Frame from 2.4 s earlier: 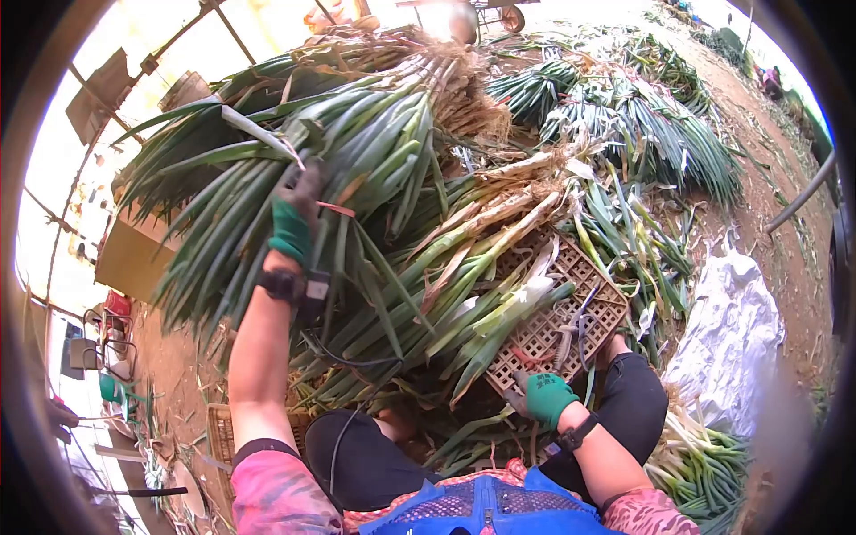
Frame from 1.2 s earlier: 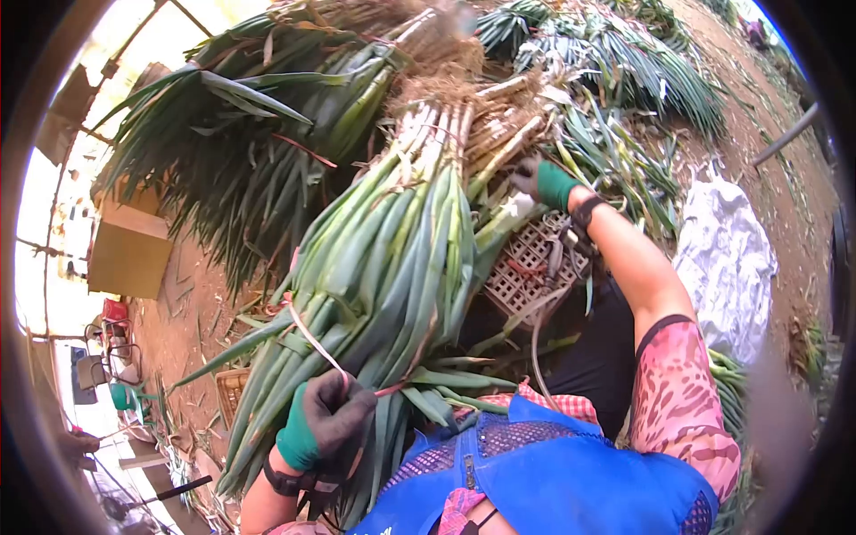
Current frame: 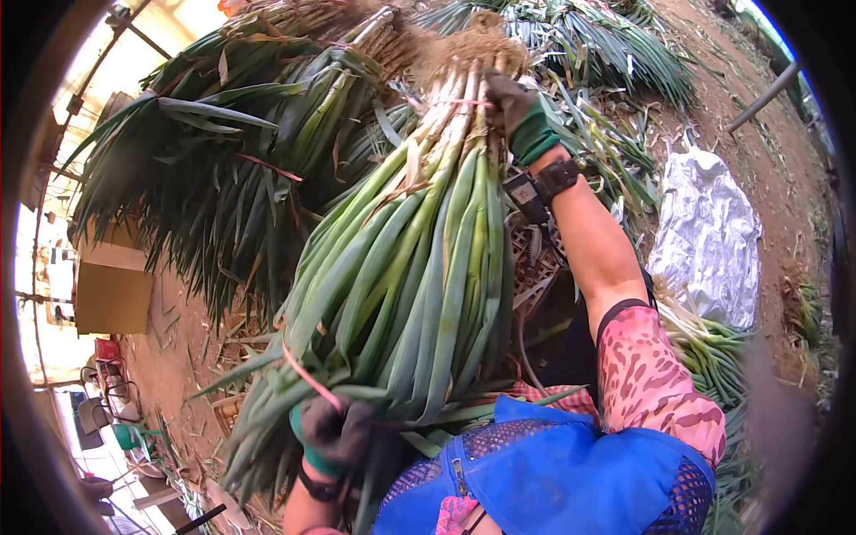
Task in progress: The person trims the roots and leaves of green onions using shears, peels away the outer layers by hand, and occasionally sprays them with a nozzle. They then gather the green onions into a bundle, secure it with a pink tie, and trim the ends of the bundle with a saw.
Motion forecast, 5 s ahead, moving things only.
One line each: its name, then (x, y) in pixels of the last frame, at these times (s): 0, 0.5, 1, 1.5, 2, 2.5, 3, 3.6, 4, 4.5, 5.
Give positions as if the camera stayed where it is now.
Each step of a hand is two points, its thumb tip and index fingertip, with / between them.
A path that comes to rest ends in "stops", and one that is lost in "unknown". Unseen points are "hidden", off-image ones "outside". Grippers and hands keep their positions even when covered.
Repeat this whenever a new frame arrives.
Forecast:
bundle of green onions: (408, 254) (434, 225) (431, 218) stops
hand saw with orange handle: hidden hidden hidden (262, 488) (254, 462) (221, 465) (440, 362) (586, 303) (593, 284) (592, 265) (594, 237)
pink plastic tie: (310, 377) (383, 262) (392, 286) stops
metal spray nozzle with hose: (539, 249) (539, 249) (552, 221) (547, 257) (555, 257) (534, 299) (574, 318) stops
left hand: (360, 404)/(357, 410) (415, 285)/(402, 283) (434, 428)/(433, 410) (302, 486)/(299, 487) (281, 448)/(285, 458) (241, 473)/(244, 467) (441, 385)/(421, 354) (516, 282)/(514, 257) (513, 218)/(510, 191) (503, 241)/(502, 207) (495, 247)/(492, 211)
right hand: (488, 91)/(479, 74) (541, 231)/(550, 229) (552, 264)/(548, 254) (537, 300)/(544, 300) (544, 291)/(550, 284) (520, 301)/(523, 289) (462, 352)/(446, 331) (564, 342)/(561, 328) (570, 334)/(565, 318) (568, 301)/(565, 291) (577, 245)/(571, 241)

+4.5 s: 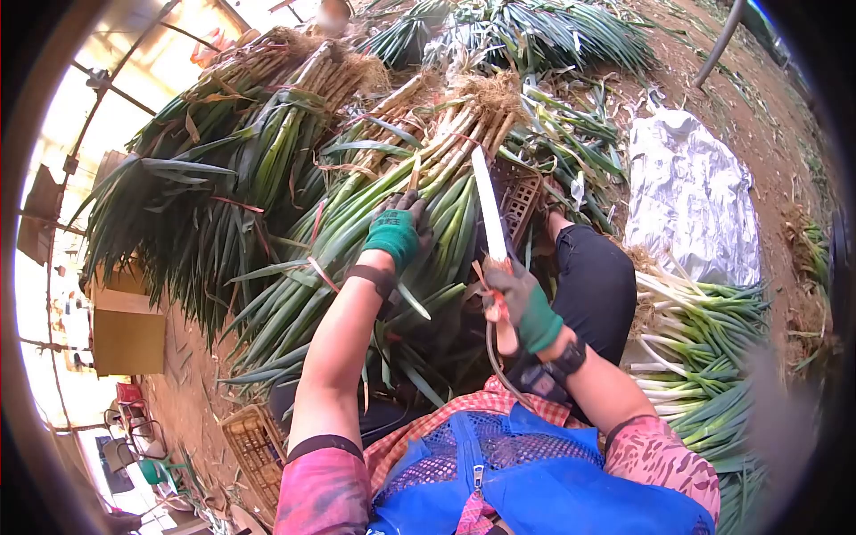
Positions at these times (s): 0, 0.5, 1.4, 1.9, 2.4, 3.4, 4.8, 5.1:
hand saw with orange handle: (494, 234) (491, 206) (474, 352) (416, 346) (373, 310) (600, 194) (551, 172) (485, 214)
pink plastic tie: (321, 273) (321, 273) (351, 305) (342, 285) (341, 304) (294, 77) (185, 150) (241, 363)
left hand: (428, 233)/(423, 201) (425, 240)/(418, 207) (320, 268)/(327, 279) (322, 241)/(323, 247) (319, 262)/(320, 260) (291, 113)/(293, 122) (160, 182)/(173, 178) (189, 405)/(200, 413)
right hand: (488, 277)/(487, 268) (490, 220)/(487, 218) (569, 359)/(546, 336) (491, 341)/(471, 328) (418, 301)/(405, 295) (613, 242)/(605, 249) (573, 268)/(567, 257) (540, 279)/(538, 266)

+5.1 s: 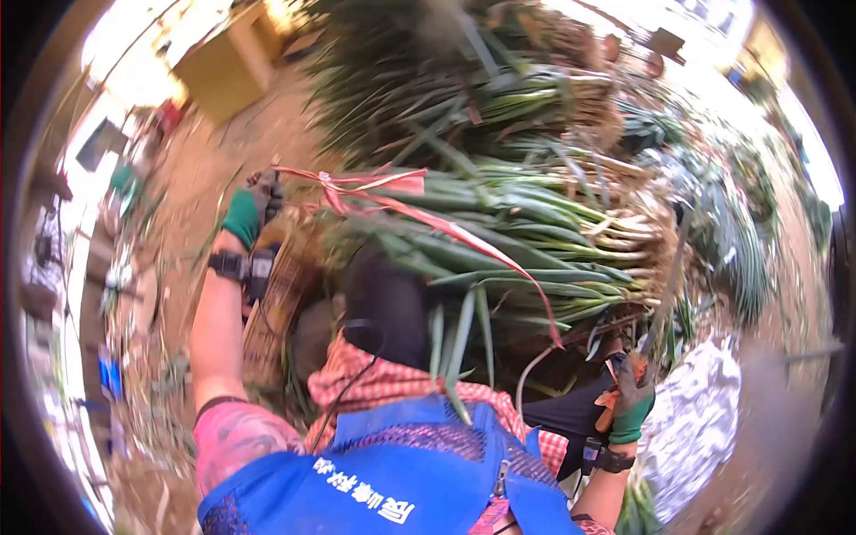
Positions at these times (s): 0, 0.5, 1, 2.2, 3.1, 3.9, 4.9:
bundle of green onions: (502, 241) (502, 241) (502, 241) (502, 241) (502, 241) (529, 253) (506, 242)
hand saw with orange handle: (662, 308) (621, 326) (613, 324) (279, 241) hidden hidden hidden
pink plastic tie: (381, 198) (251, 329) (221, 255) (184, 334) hidden hidden hidden
metal spray nozzle with hose: hidden hidden hidden hidden (574, 336) hidden (603, 321)
left hand: (270, 169)/(272, 186) (204, 326)/(200, 320) (170, 247)/(174, 244) (340, 332)/(350, 318) (246, 254)/(242, 256) (513, 233)/(503, 195) (563, 311)/(578, 289)
right hand: (627, 369)/(629, 361) (609, 358)/(610, 357) (603, 355)/(608, 353) (305, 280)/(300, 268) (564, 325)/(571, 338) (606, 280)/(602, 299) (576, 322)/(589, 319)

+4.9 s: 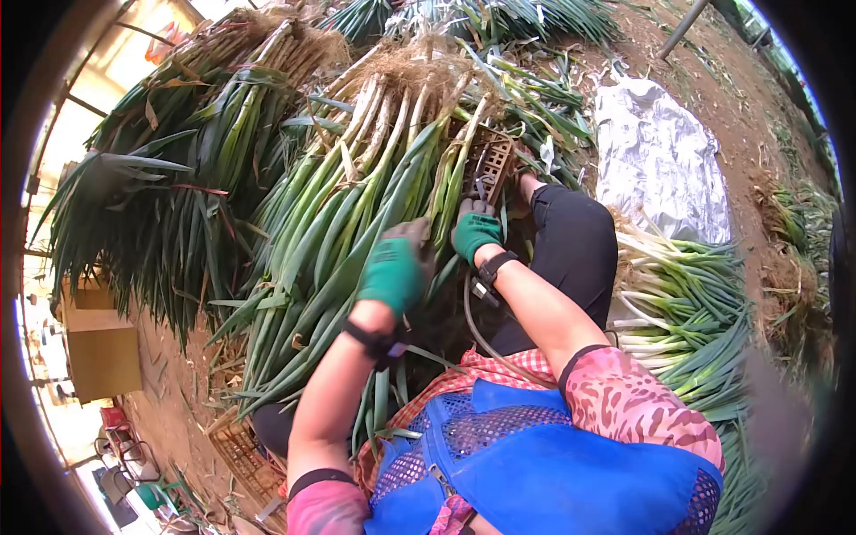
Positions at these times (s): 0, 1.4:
metal spray nozzle with hose: (479, 198) (463, 275)
single green onion: (455, 174) (443, 237)
left hand: (424, 248)/(415, 218) (447, 280)/(435, 275)
right hand: (462, 222)/(469, 207) (469, 309)/(483, 283)

